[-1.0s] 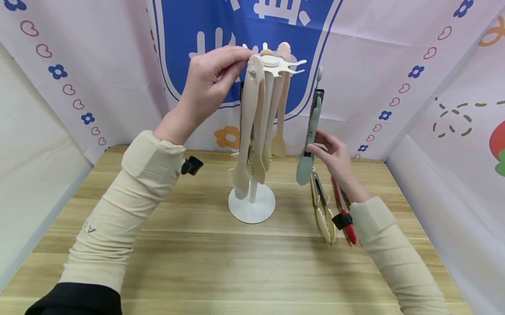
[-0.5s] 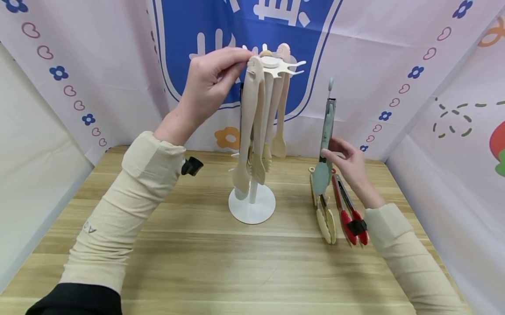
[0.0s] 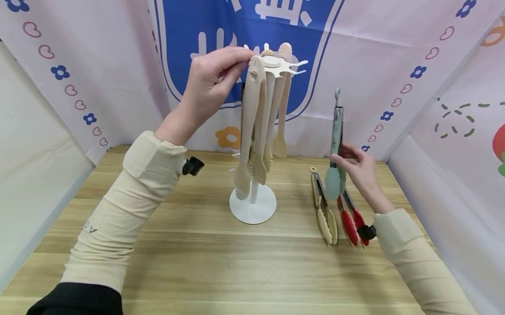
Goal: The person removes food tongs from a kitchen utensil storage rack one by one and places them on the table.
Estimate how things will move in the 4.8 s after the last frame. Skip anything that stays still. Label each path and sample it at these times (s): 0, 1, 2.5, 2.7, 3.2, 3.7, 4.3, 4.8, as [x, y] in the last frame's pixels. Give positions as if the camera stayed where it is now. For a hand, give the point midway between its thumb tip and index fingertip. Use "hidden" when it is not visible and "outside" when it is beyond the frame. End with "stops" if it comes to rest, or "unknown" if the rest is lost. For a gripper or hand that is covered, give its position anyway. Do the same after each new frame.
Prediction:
teal silicone and steel tongs: [337, 149] [357, 162] [377, 186] [376, 189] [375, 195] [373, 198] [368, 202] [366, 203]
right hand: [329, 150] [349, 161] [369, 181] [369, 184] [368, 190] [365, 195] [362, 199] [361, 200]

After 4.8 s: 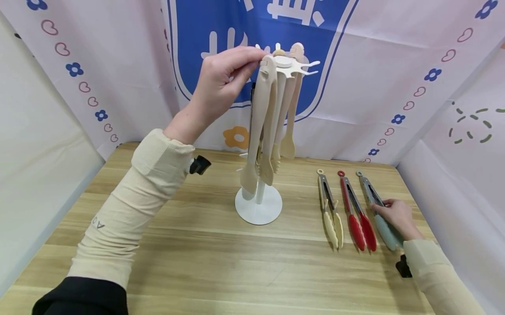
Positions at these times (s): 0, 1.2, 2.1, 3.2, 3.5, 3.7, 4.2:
right hand: [370, 204] [368, 181] [350, 143] [331, 90] [322, 73] [317, 65] [301, 62]

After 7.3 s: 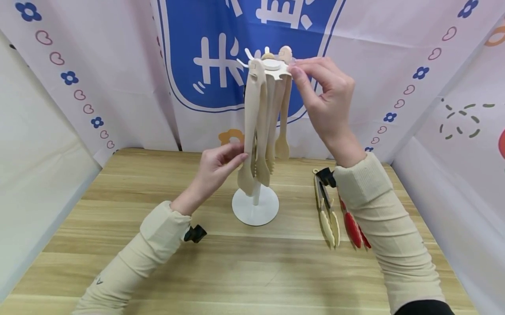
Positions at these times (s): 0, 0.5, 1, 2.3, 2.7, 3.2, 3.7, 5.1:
beige plastic tongs: [253, 128] [252, 128] [256, 129] [249, 135] [247, 134] [240, 136] [225, 138] [192, 144]
left hand: [241, 154] [246, 153] [250, 150] [244, 158] [243, 156] [236, 161] [223, 164] [192, 164]

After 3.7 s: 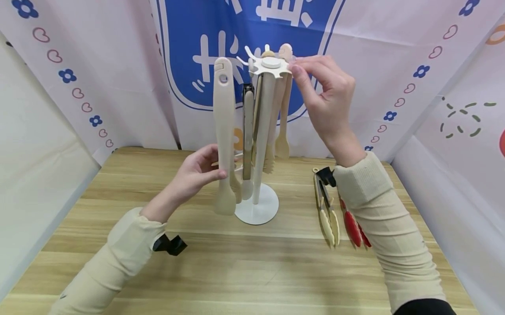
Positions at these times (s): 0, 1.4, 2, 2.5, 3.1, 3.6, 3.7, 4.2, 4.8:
beige plastic tongs: [225, 136] [191, 143] [183, 147] [177, 153] [175, 166] [179, 180] [180, 183] [186, 195] [188, 202]
left hand: [222, 163] [191, 163] [179, 159] [172, 159] [171, 167] [177, 180] [178, 183] [181, 195] [185, 203]

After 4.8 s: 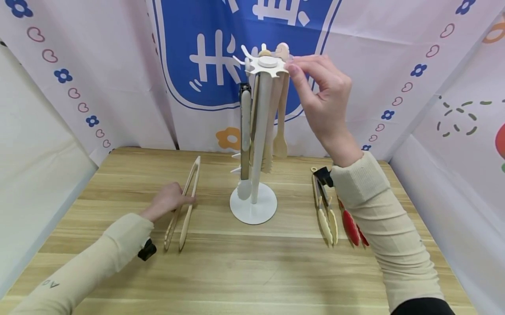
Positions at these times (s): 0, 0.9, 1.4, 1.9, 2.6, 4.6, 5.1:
left hand: [183, 203] [186, 203] [187, 194] [203, 173] [223, 156] [239, 149] [237, 146]

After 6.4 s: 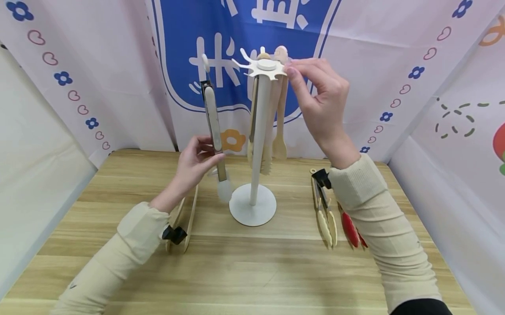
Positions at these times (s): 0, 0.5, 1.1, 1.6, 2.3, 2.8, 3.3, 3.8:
white-tipped steel tongs: [215, 134] [199, 136] [178, 142] [167, 153] [156, 171] [155, 185] [155, 196] [156, 202]
left hand: [211, 149] [195, 149] [175, 152] [161, 155] [153, 170] [153, 181] [152, 193] [153, 198]

